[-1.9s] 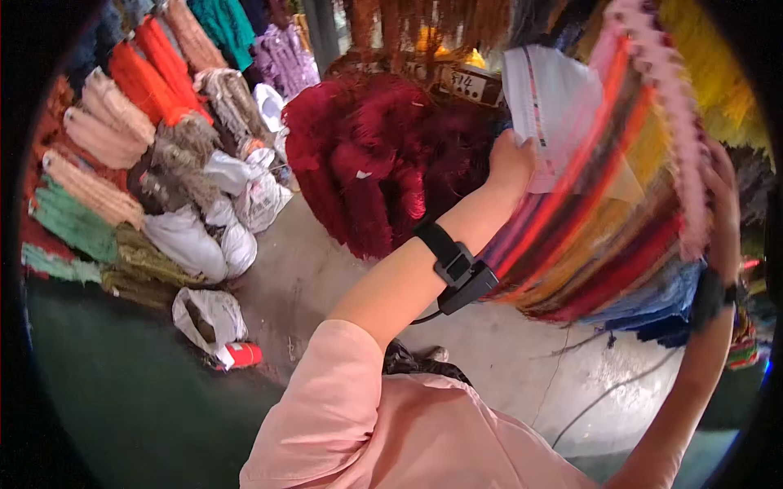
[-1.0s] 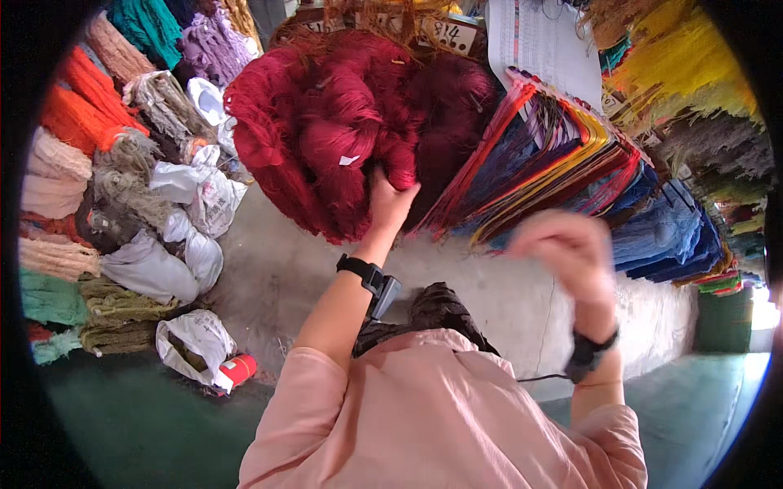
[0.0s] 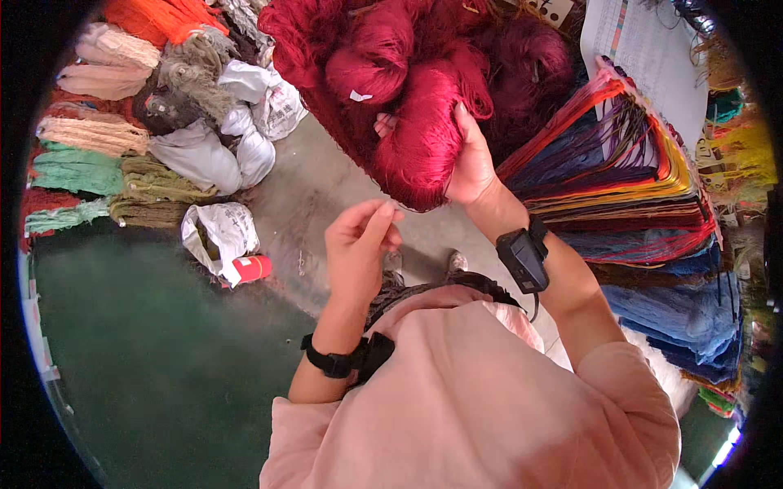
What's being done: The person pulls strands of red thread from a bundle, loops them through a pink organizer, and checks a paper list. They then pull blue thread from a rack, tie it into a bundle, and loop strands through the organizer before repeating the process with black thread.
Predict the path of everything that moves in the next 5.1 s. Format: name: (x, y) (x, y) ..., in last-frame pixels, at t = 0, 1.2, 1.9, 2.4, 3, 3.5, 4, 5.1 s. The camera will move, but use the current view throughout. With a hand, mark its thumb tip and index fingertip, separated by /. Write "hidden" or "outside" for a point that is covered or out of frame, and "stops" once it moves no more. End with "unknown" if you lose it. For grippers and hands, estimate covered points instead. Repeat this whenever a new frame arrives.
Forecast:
crimson thread bundle: (426, 134) (429, 127) (436, 132) (456, 123) (456, 123) (455, 105) (443, 147) (441, 131)
red thread strands: hidden (356, 237) (304, 363) (391, 227) (397, 212) (330, 263) (371, 214) (384, 184)
left hand: (386, 208)/(391, 204) (318, 297)/(322, 301) (267, 315)/(269, 312) (325, 208)/(378, 196) (342, 175)/(378, 152) (293, 228)/(300, 224) (399, 213)/(405, 204) (402, 175)/(408, 170)
right hand: (464, 97)/(395, 109) (449, 100)/(418, 95) (465, 103)/(435, 98) (442, 216)/(436, 193) (433, 235)/(427, 241) (447, 137)/(470, 118) (469, 109)/(435, 112) (458, 116)/(432, 119)

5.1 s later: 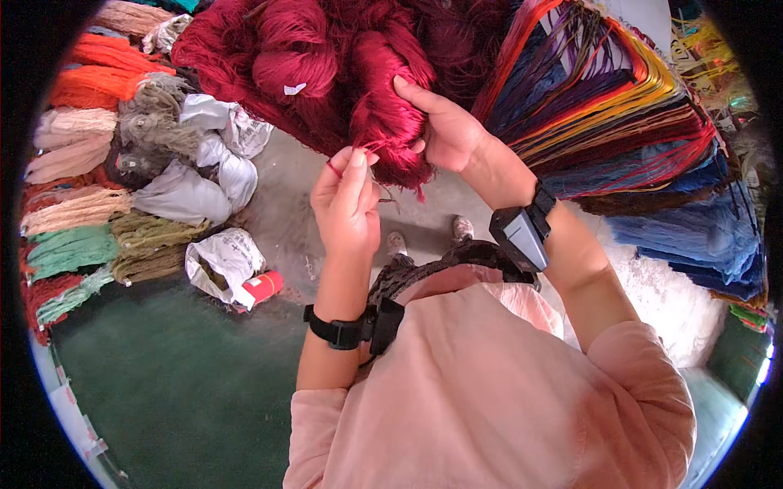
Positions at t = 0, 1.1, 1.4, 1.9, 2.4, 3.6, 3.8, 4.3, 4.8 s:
crimson thread bundle: (389, 100) (389, 96) (388, 90) (370, 90) (369, 92) (391, 96) stops
red thread strands: (343, 171) (370, 187) (369, 186) (333, 237) (290, 306) (196, 347) (204, 354) (245, 300) (318, 363)
left hand: (358, 156)/(364, 150) (351, 146)/(364, 143) (337, 152)/(354, 148) (314, 264)/(323, 275) (254, 372)/(256, 374) (163, 314)/(175, 307) (151, 304)/(171, 299) (278, 235)/(289, 234) (235, 231)/(243, 185)
right hand: (401, 79)/(377, 91) (401, 77)/(378, 91) (375, 118)/(376, 114) (346, 115)/(360, 91) (349, 109)/(368, 88) (173, 329)/(178, 309) (186, 334)/(201, 321) unknown

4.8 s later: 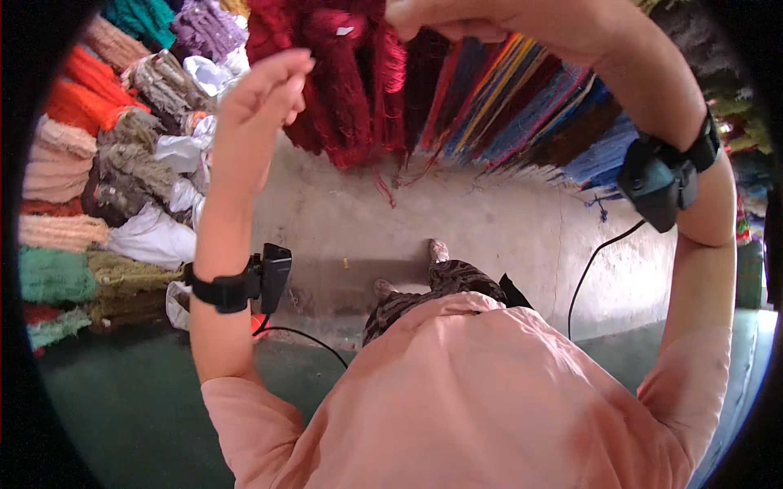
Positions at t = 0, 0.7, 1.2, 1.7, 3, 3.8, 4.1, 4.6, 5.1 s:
pink thread organizer: outside outside outside outside (537, 12) (540, 13) (541, 12) (543, 12) (565, 5)
red thread strands: (382, 183) (562, 121) (607, 99) (617, 40) (609, 44) (578, 23) (576, 23) (572, 29) (584, 25)
left hand: (298, 91)/(306, 66) (559, 112)/(558, 110) (595, 82)/(593, 77) (605, 68)/(605, 65) (583, 51)/(588, 50) (569, 37)/(569, 33) (566, 34)/(570, 36) (568, 33)/(574, 38) (569, 40)/(572, 33)
right hand: (401, 16)/(420, 40) (565, 108)/(556, 118) (602, 105)/(603, 86) (623, 40)/(621, 42) (616, 39)/(614, 43) (587, 21)/(588, 22) (584, 20)/(583, 22) (582, 23)/(581, 25) (610, 39)/(600, 31)

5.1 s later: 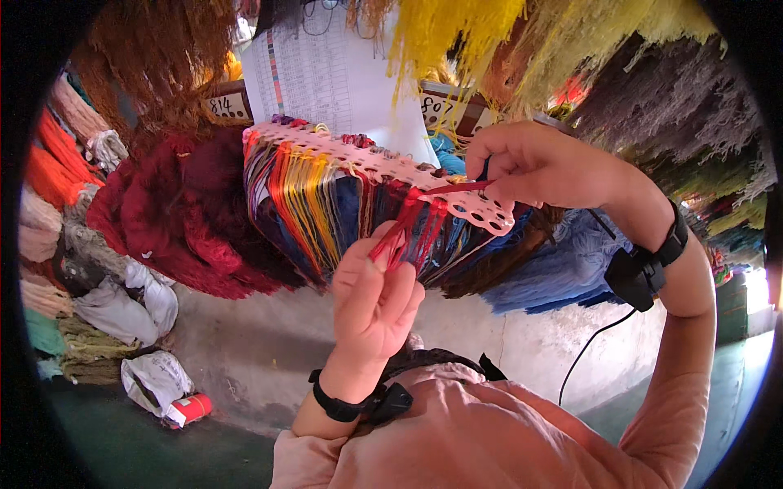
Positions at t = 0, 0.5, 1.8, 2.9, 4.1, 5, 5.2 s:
pink thread organizer: (385, 167) (398, 170) (391, 165) (429, 366) hidden (94, 299) (94, 302)
printed paper list: (333, 79) (333, 79) (333, 79) (338, 120) (226, 463) (125, 411) (123, 395)
red thread strands: (428, 196) (434, 211) (354, 271) hidden hidden hidden hidden
left hand: (370, 255)/(385, 234) (354, 246)/(399, 229) (272, 311)/(295, 336) (275, 98)/(285, 101) (210, 455)/(204, 440) (140, 434)/(136, 416) (136, 421)/(136, 404)
right hand: (494, 200)/(479, 184) (526, 237)/(507, 215) (407, 162)/(426, 168) (510, 393)/(511, 387) (354, 395)/(334, 398) (175, 366)/(171, 353) (158, 349)/(158, 337)

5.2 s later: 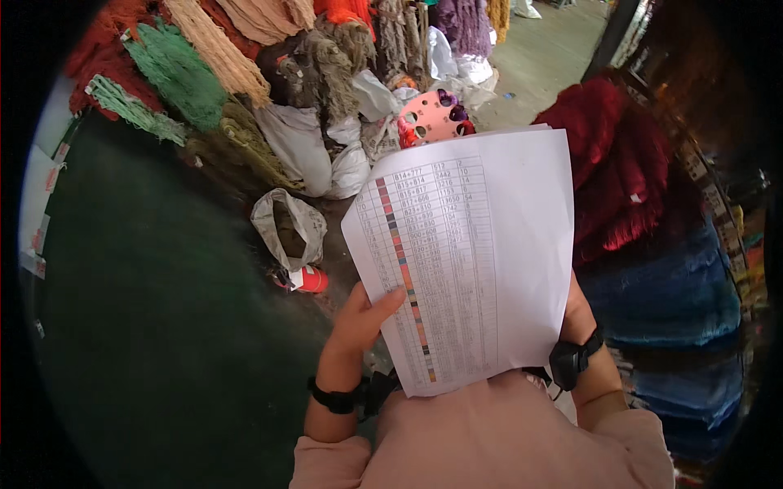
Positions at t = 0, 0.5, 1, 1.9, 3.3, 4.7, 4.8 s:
pink thread organizer: (434, 120) (397, 75) (417, 23) outside (713, 77) (693, 50) (694, 50)
printed paper list: (465, 259) (405, 168) (396, 70) outside (678, 48) (657, 26) (655, 26)
left hand: (396, 289)/(404, 268) (357, 188)/(366, 178) (355, 73)/(364, 74) outside (669, 32)/(670, 35) (645, 14)/(643, 13) (643, 12)/(640, 12)
right hand: (534, 246)/(521, 231) (475, 162)/(465, 159) (456, 78)/(447, 72) (587, 1)/outside (718, 85)/(717, 83) (698, 54)/(696, 53) (701, 50)/(700, 51)

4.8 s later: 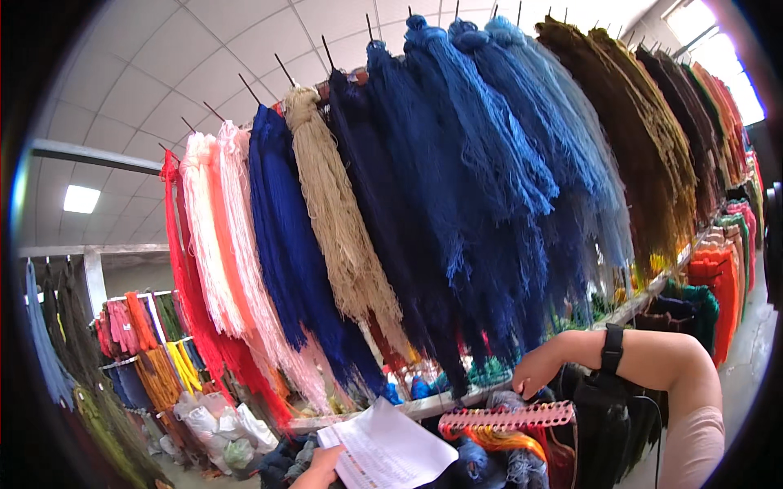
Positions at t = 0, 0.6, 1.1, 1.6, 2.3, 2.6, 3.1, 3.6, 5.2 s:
printed paper list: (389, 450) (377, 441) (371, 415) (355, 429) (391, 478) stops
large navy thread bundle: (401, 183) (401, 183) (407, 162) (414, 115) outside outside outside outside outside
small navy thread skein: hidden hidden hidden hidden (310, 409) outside outside outside hidden
left hand: (345, 446)/(347, 440) (331, 454)/(331, 447) (306, 471)/(312, 465) (292, 456)/(300, 455) (272, 486)/(299, 463) outside outside outside outside
right hand: (526, 400)/(526, 394) (350, 136)/(369, 109) (364, 79)/(365, 70) outside (263, 368)/(257, 382) outside outside outside (287, 251)/(274, 243)

